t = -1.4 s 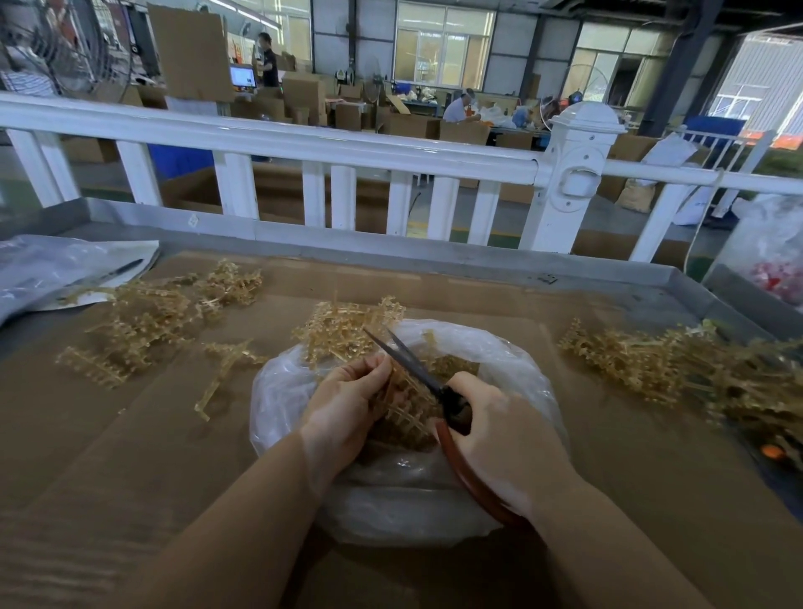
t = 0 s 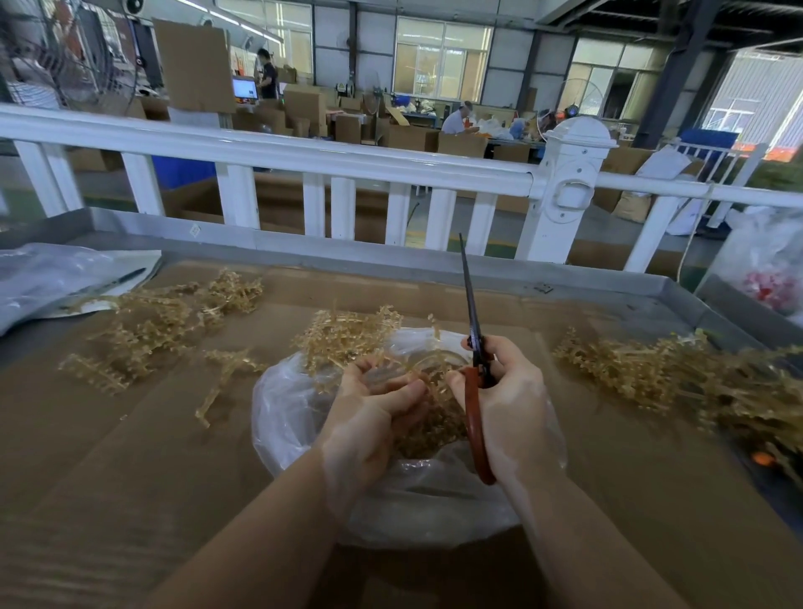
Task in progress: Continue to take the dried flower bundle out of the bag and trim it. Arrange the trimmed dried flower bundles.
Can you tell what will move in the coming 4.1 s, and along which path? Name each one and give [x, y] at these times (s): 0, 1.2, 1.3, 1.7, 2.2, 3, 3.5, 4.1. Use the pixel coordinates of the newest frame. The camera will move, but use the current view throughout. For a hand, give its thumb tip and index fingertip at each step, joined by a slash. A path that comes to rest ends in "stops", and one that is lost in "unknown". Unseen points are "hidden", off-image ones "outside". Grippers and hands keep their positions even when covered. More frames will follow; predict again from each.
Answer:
red-handled scissors: [479, 362] [443, 424] [446, 423] [448, 424] [447, 426] [446, 427] [446, 420] [448, 414]
golden dried flower sprig: [424, 369] [411, 377] [411, 376] [409, 380] [405, 376] [407, 373] [407, 370] [413, 368]
left hand: [425, 392]/[391, 352] [401, 396]/[404, 369] [403, 397]/[401, 369] [400, 400]/[392, 370] [396, 397]/[387, 368] [398, 397]/[390, 369] [398, 392]/[391, 362] [410, 392]/[396, 372]
right hand: [454, 364]/[459, 343] [414, 442]/[430, 413] [415, 441]/[432, 414] [416, 441]/[434, 413] [415, 444]/[434, 411] [414, 445]/[432, 409] [416, 437]/[431, 402] [411, 423]/[433, 420]

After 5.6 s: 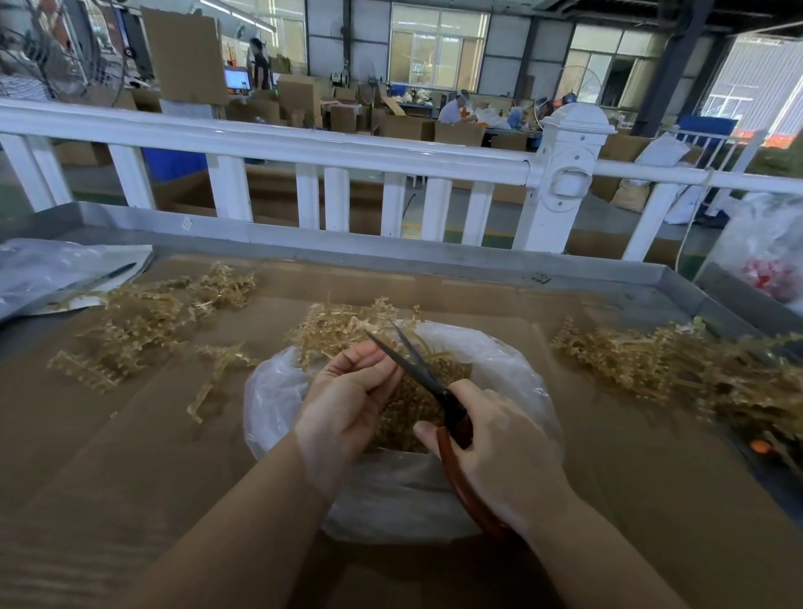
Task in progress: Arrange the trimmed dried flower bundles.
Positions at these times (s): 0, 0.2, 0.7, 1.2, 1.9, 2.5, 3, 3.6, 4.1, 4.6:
golden dried flower sprig: [401, 357] [402, 357] [405, 356] [405, 359] [405, 364] [407, 375] [406, 378] [406, 385] stops
left hand: [393, 365]/[385, 347] [396, 367]/[390, 350] [403, 369]/[391, 351] [404, 376]/[392, 356] [393, 357]/[394, 353] [393, 361]/[388, 365] [397, 367]/[397, 365] [380, 355]/[384, 351] [394, 374]/[389, 363] [392, 375]/[389, 362]
right hand: [412, 425]/[438, 413] [409, 423]/[432, 414] [413, 413]/[446, 428] [415, 409]/[445, 427] [419, 409]/[448, 425] [411, 419]/[439, 408] [401, 415]/[435, 415] [404, 421]/[440, 429] stops

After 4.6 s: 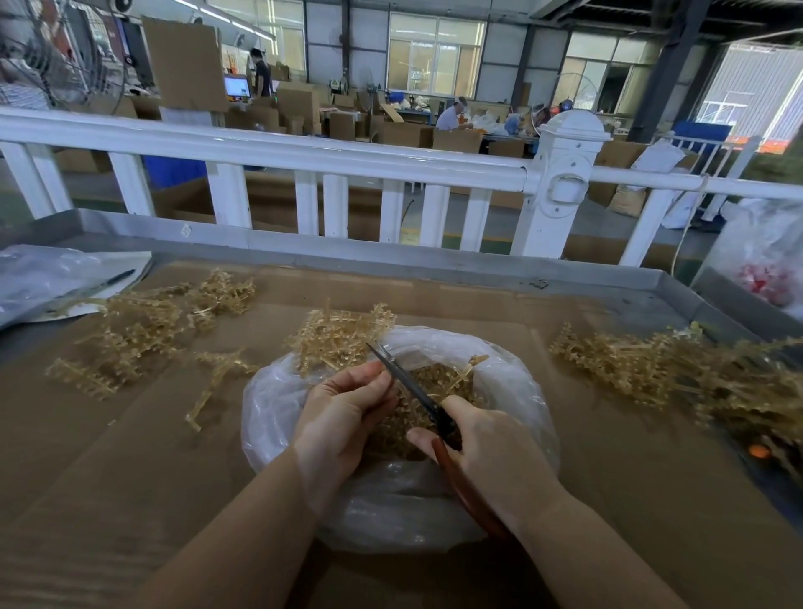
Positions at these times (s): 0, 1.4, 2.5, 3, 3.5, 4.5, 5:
red-handled scissors: [442, 421] [452, 360] [491, 355] [469, 363] [456, 366] [434, 414] [437, 415]
golden dried flower sprig: [408, 393] [423, 362] [431, 371] [423, 374] [410, 379] [336, 382] [338, 383]
left hand: [390, 381]/[388, 368] [418, 344]/[415, 333] [391, 371]/[338, 311] [430, 355]/[446, 382] [422, 380]/[423, 377] [367, 360]/[361, 356] [366, 360]/[358, 357]
right hand: [403, 427]/[437, 432] [440, 368]/[432, 358] [454, 369]/[455, 335] [436, 379]/[435, 345] [423, 378]/[426, 354] [401, 427]/[419, 413] [402, 429]/[422, 420]

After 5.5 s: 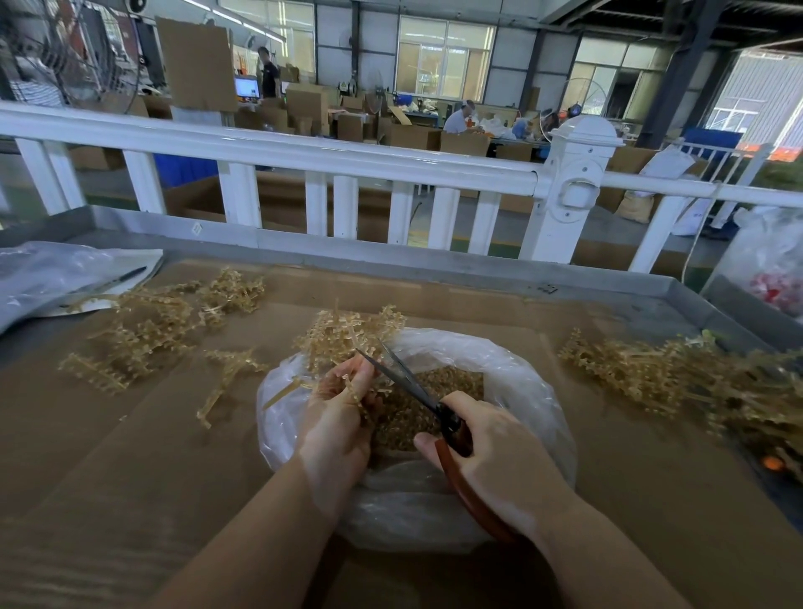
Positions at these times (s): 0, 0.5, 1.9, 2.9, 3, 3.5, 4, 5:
golden dried flower sprig: [348, 383] [348, 386] [352, 385] [355, 390] [358, 389] [360, 392] [363, 396] [364, 401]
left hand: [376, 361]/[367, 359] [381, 368]/[372, 363] [394, 379]/[392, 369] [392, 382]/[404, 374] [383, 373]/[396, 368] [392, 382]/[393, 383] [388, 380]/[399, 364] [385, 383]/[385, 354]
right hand: [413, 432]/[435, 426] [410, 431]/[432, 426] [405, 432]/[435, 433] [397, 423]/[439, 438] [402, 424]/[437, 436] [399, 423]/[438, 440] [400, 428]/[433, 440] [395, 430]/[423, 428]

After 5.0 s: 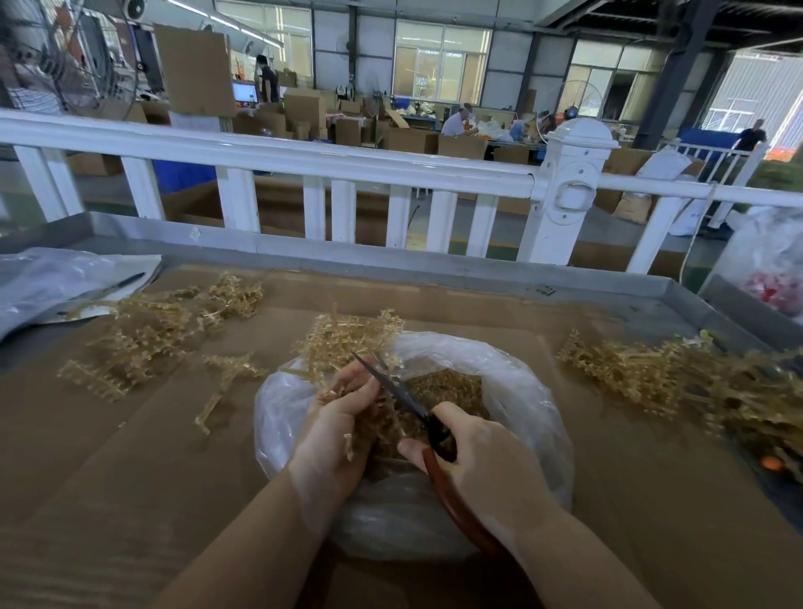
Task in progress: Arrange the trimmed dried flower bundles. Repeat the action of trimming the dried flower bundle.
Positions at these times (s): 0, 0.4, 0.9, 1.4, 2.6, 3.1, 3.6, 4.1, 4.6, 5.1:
red-handled scissors: [434, 429] [439, 428] [433, 425] [434, 425] [440, 428] [440, 420] [431, 413] [433, 419] [435, 423] [449, 394]
golden dried flower sprig: [364, 406] [369, 408] [373, 416] [373, 418] [378, 413] [379, 422] [376, 423] [378, 418] [380, 423] [403, 414]
left hand: [384, 387]/[384, 358] [391, 389]/[381, 368] [399, 393]/[405, 388] [397, 391]/[399, 382] [393, 382]/[391, 378] [405, 391]/[404, 383] [407, 391]/[413, 382] [397, 375]/[394, 369] [398, 384]/[392, 383] [420, 368]/[415, 369]
right hand: [395, 435]/[422, 432] [398, 434]/[428, 436] [395, 430]/[426, 428] [398, 431]/[427, 430] [401, 441]/[429, 438] [401, 431]/[425, 425] [391, 417]/[421, 421] [393, 422]/[424, 425] [396, 425]/[425, 432] [413, 400]/[423, 399]

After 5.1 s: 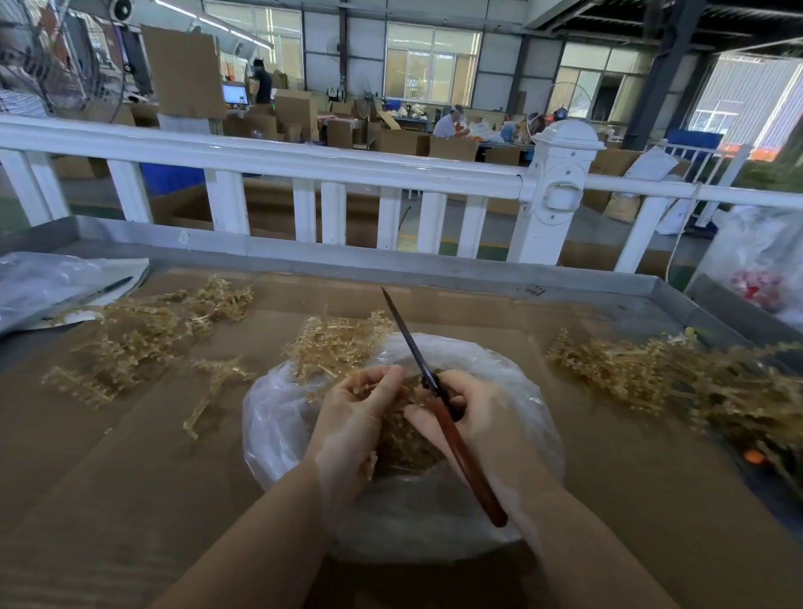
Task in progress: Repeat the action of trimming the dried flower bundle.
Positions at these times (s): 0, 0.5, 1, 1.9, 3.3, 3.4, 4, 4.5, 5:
red-handled scissors: [437, 394] [488, 352] [469, 366] [466, 369] [429, 426] [429, 426] [425, 429] [425, 428] [426, 435]
golden dried flower sprig: [391, 414] [421, 379] [414, 382] [403, 378] [345, 378] [344, 379] stops
left hand: [407, 369]/[404, 370] [399, 388]/[404, 374] [404, 388]/[410, 382] [407, 404]/[404, 387] [365, 379]/[361, 370] [364, 380]/[362, 371] [372, 390]/[366, 382] [373, 391]/[366, 386] [364, 379]/[360, 374]
right hand: [400, 401]/[410, 399] [444, 362]/[455, 335] [433, 375]/[442, 351] [432, 382]/[440, 358] [394, 447]/[414, 429] [398, 451]/[414, 429] [388, 447]/[416, 437] [390, 445]/[421, 438] [392, 456]/[420, 444]

